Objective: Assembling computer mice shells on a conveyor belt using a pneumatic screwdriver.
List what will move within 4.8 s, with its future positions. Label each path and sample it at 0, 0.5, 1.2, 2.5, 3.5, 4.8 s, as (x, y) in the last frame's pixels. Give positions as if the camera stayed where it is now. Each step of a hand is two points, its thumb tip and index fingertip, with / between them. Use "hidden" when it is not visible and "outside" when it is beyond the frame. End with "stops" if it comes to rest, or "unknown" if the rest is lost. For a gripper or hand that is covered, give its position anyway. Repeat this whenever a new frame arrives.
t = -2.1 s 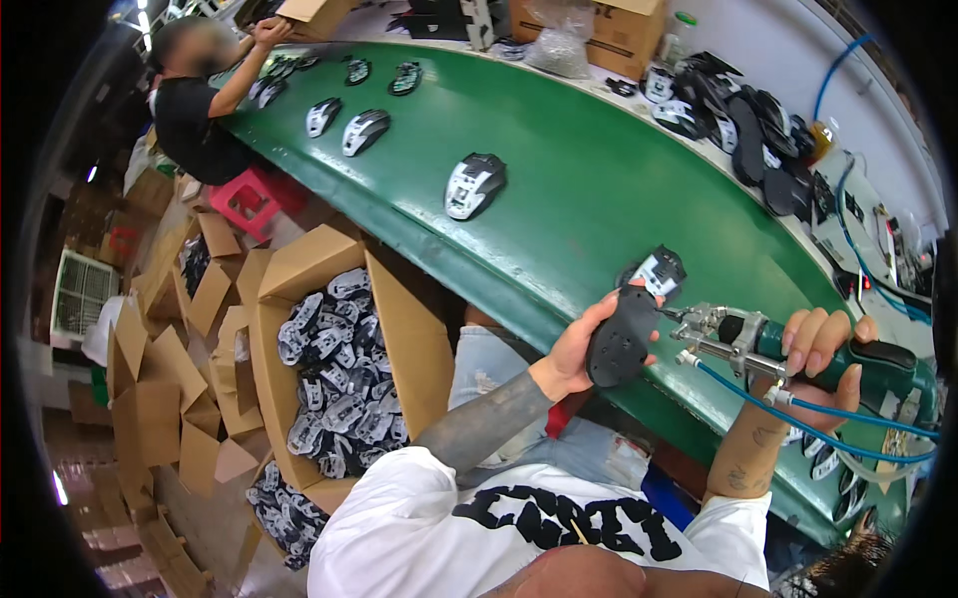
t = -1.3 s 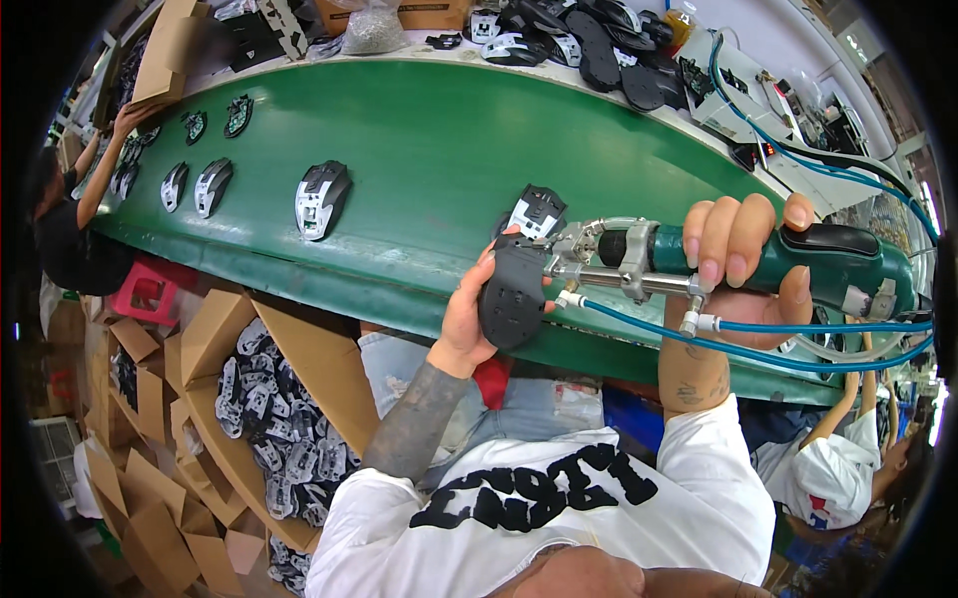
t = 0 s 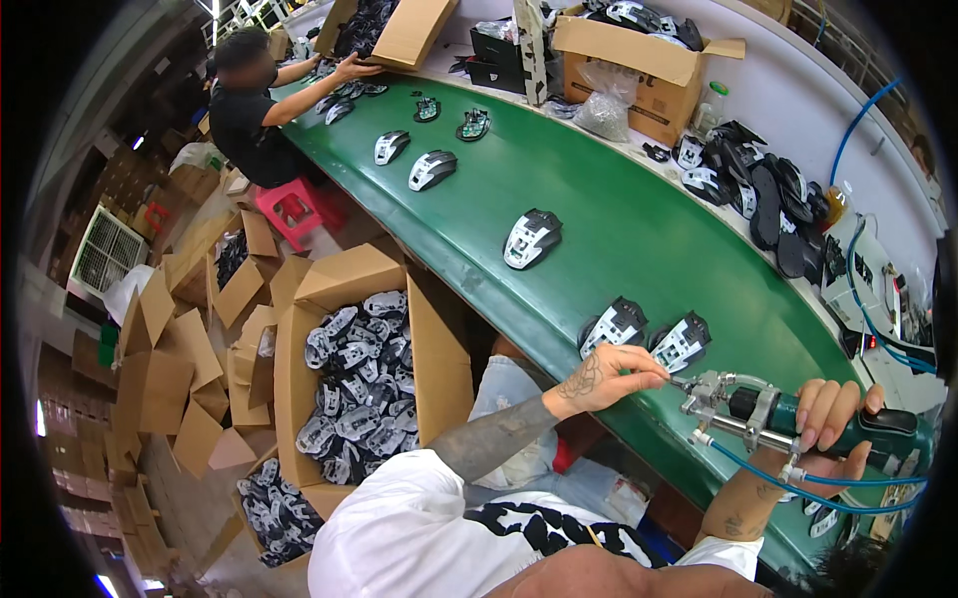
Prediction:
green pneumatic screwdriver: (816, 422) (817, 422) (817, 393) (785, 407) (778, 429) (808, 419)
black and white computer mouse: (614, 324) (631, 334) (646, 371) (636, 349) (637, 354) (667, 319)
black and white computer mouse: (531, 238) (531, 238) (531, 238) (531, 238) (531, 238) (562, 249)
left hand: (657, 384)/(661, 378) (656, 361)/(655, 336) (635, 344)/(655, 322) (611, 325)/(633, 306) (615, 332)/(635, 312) (588, 264)/(574, 227)
right hand: (865, 450)/(869, 398) (868, 449)/(871, 396) (862, 425)/(864, 363) (838, 451)/(842, 379) (836, 487)/(855, 418) (850, 433)/(851, 384)

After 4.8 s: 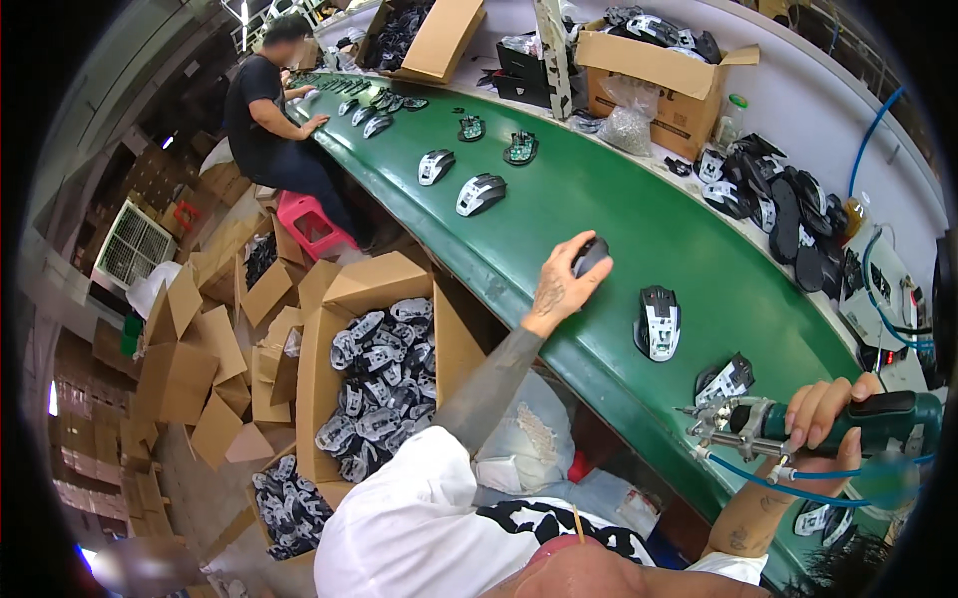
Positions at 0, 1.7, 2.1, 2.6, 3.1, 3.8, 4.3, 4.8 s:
green pneumatic screwdriver: (816, 423) (823, 401) (815, 401) (783, 422) (770, 412) (775, 427) (772, 421) (821, 430)
black and white computer mouse: (588, 257) (673, 389) (666, 390) (650, 370) (648, 369) (656, 374) (656, 373) (642, 294)
left hand: (613, 272)/(600, 236) (660, 366)/(684, 349) (655, 366)/(678, 344) (636, 351)/(656, 323) (634, 346)/(654, 323) (645, 353)/(662, 325) (643, 348)/(658, 321) (651, 315)/(648, 280)
right hand: (856, 437)/(859, 388) (873, 433)/(878, 373) (868, 434)/(874, 372) (833, 468)/(841, 394) (813, 464)/(818, 397) (832, 484)/(845, 415) (827, 478)/(833, 408) (870, 442)/(874, 369)

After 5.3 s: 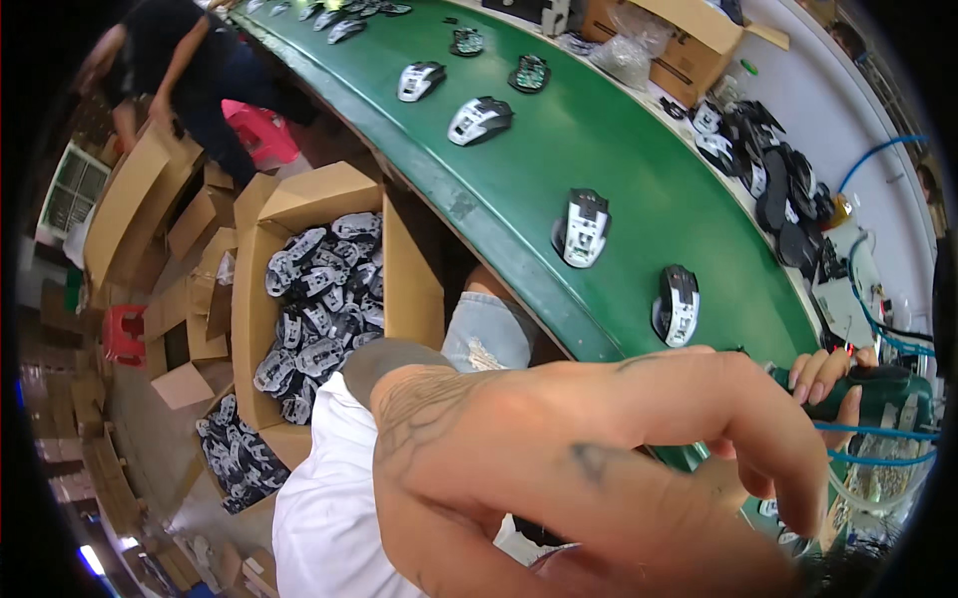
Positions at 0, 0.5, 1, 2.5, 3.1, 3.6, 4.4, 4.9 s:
green pneumatic screwdriver: (838, 393) (833, 399) (841, 419) hidden hidden hidden (787, 433) hidden
black and white mouse shell: (479, 120) (479, 120) (515, 86) (547, 126) stops
black and white mouse shell: (421, 81) (421, 81) (421, 81) (446, 72) (487, 31) (483, 74) (469, 124) (469, 124)
mouse base with green circuit board: (467, 40) (467, 40) (467, 40) (467, 40) (495, 38) hidden hidden hidden
small black plastic part: (451, 19) (451, 19) (451, 19) (451, 19) (451, 19) (451, 19) (451, 19) (468, 30)
left hand: outside (536, 144)/(540, 184) (526, 105)/(504, 73) (452, 86)/(432, 60) (491, 47)/(458, 31) (488, 83)/(468, 65) (479, 57)/(465, 43) (457, 45)/(462, 45)
right hand: (855, 395)/(860, 341) (858, 409)/(869, 352) (768, 419)/(816, 430) unknown

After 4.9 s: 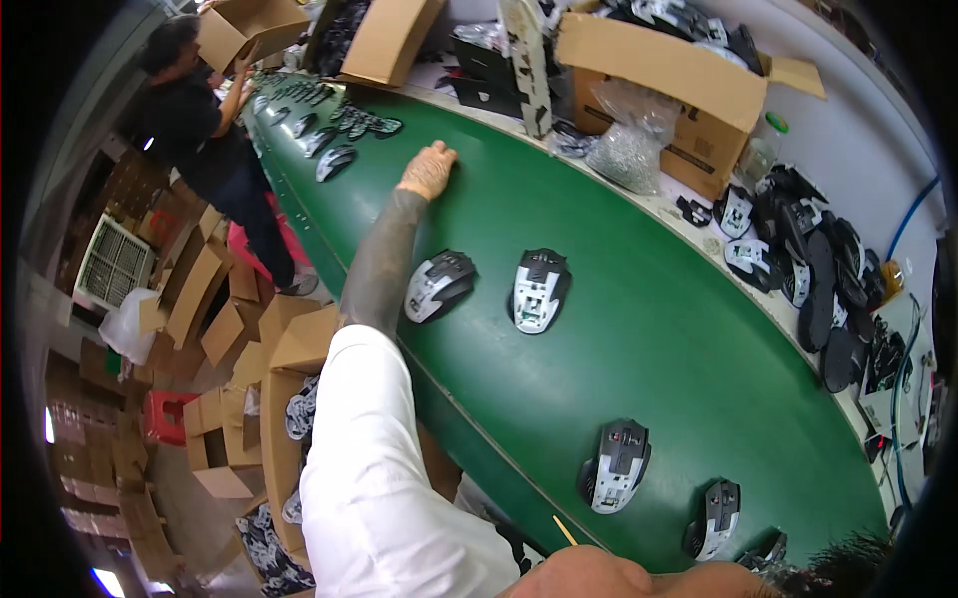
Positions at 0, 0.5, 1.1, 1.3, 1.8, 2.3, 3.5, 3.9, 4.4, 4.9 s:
green pneumatic screwdriver: hidden hidden (857, 559) (863, 559) hidden hidden hidden outside outside outside
black and white computer mouse: (617, 465) (617, 465) (617, 465) (617, 465) (617, 465) (643, 463) hidden hidden hidden hidden
black and white mouse shell: (539, 290) (539, 290) (539, 290) (539, 290) (539, 290) (539, 290) (624, 560) (638, 556) (630, 562) (631, 562)
small black plastic part: (443, 145) outside hidden hidden hidden hidden hidden hidden hidden hidden
left hand: (438, 162)/(445, 158) (405, 447)/(422, 436) (425, 450)/(414, 439) (464, 462)/(455, 453) (583, 462)/(579, 435) (640, 458)/(665, 423) (633, 498)/(660, 471) (637, 511)/(669, 476) (629, 517)/(666, 482) (629, 516)/(662, 482)
right hand: (786, 555)/(825, 559) (769, 592)/(809, 579) (788, 581)/(830, 562) (803, 587)/(838, 563) unknown

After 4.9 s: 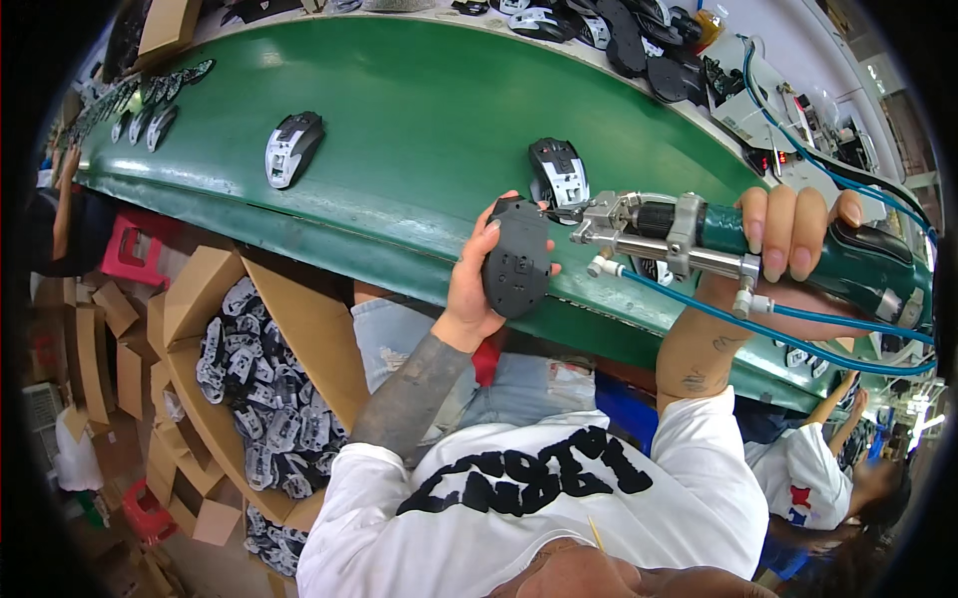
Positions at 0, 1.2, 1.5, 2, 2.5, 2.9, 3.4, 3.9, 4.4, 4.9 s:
green pneumatic screwdriver: (771, 244) (747, 291) (729, 284) (771, 295) (726, 292) (710, 297) (706, 282) (807, 233) (796, 215) (802, 221)
black and white mouse shell: (516, 256) (501, 243) (501, 241) (504, 241) (504, 242) (504, 242) (502, 240) (527, 157) (467, 158) (437, 169)
black and white mouse shell: (293, 148) (293, 148) (293, 148) (293, 148) (293, 148) (293, 148) (293, 148) (293, 148) (332, 139) (342, 163)
left hand: (492, 226)/(514, 192) (466, 215)/(486, 185) (465, 213)/(486, 185) (466, 217)/(484, 187) (465, 215)/(486, 187) (468, 216)/(487, 191) (467, 215)/(482, 192) (531, 170)/(510, 129) (367, 139)/(344, 122) (444, 157)/(403, 128)
right hand: (880, 342)/(856, 213) (876, 348)/(830, 256) (870, 336)/(796, 251) (896, 366)/(884, 280) (877, 344)/(826, 256) (867, 350)/(803, 268) (874, 329)/(803, 244) (881, 300)/(852, 186) (726, 267)/(788, 230) (694, 277)/(766, 244)

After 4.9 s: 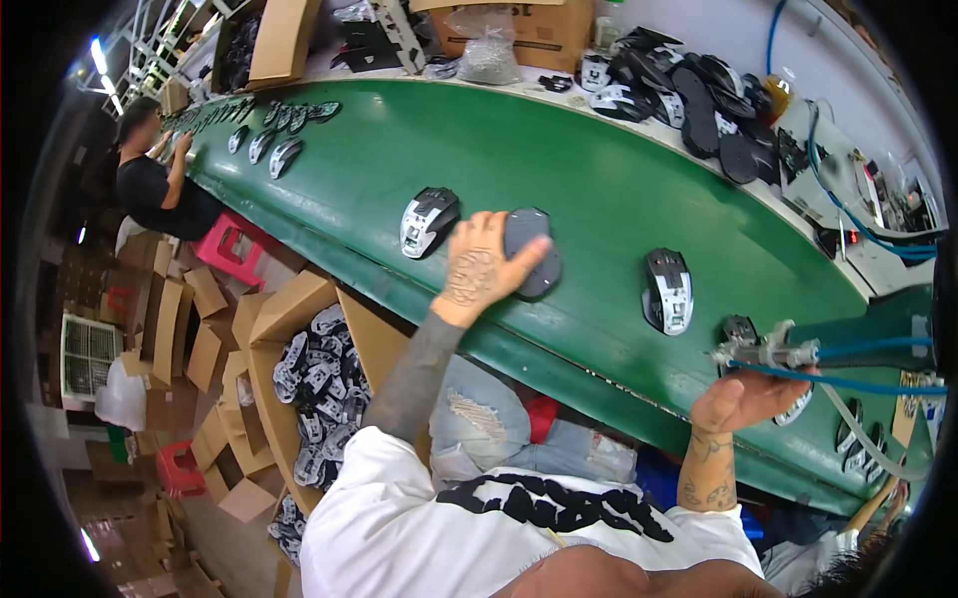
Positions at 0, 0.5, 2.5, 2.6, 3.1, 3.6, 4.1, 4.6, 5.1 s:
green pneumatic screwdriver: (846, 338) (833, 339) (862, 383) stops
black and white mouse shell: (530, 251) (540, 207) (563, 225) stops
left hand: (535, 244)/(502, 211) (565, 270)/(561, 216) (380, 353)/(379, 342) (382, 347)/(381, 336) (421, 419)/(413, 389) (388, 320)/(372, 295) (420, 405)/(388, 382) (358, 309)/(337, 305) (418, 423)/(384, 398)
right hand: (732, 389)/(811, 359) (754, 375)/(815, 347) (545, 398)/(549, 398) (537, 423)/(543, 419) (511, 450)/(519, 440) (470, 409)/(476, 396) (413, 368)/(413, 353) (506, 432)/(506, 411) (528, 460)/(516, 439)

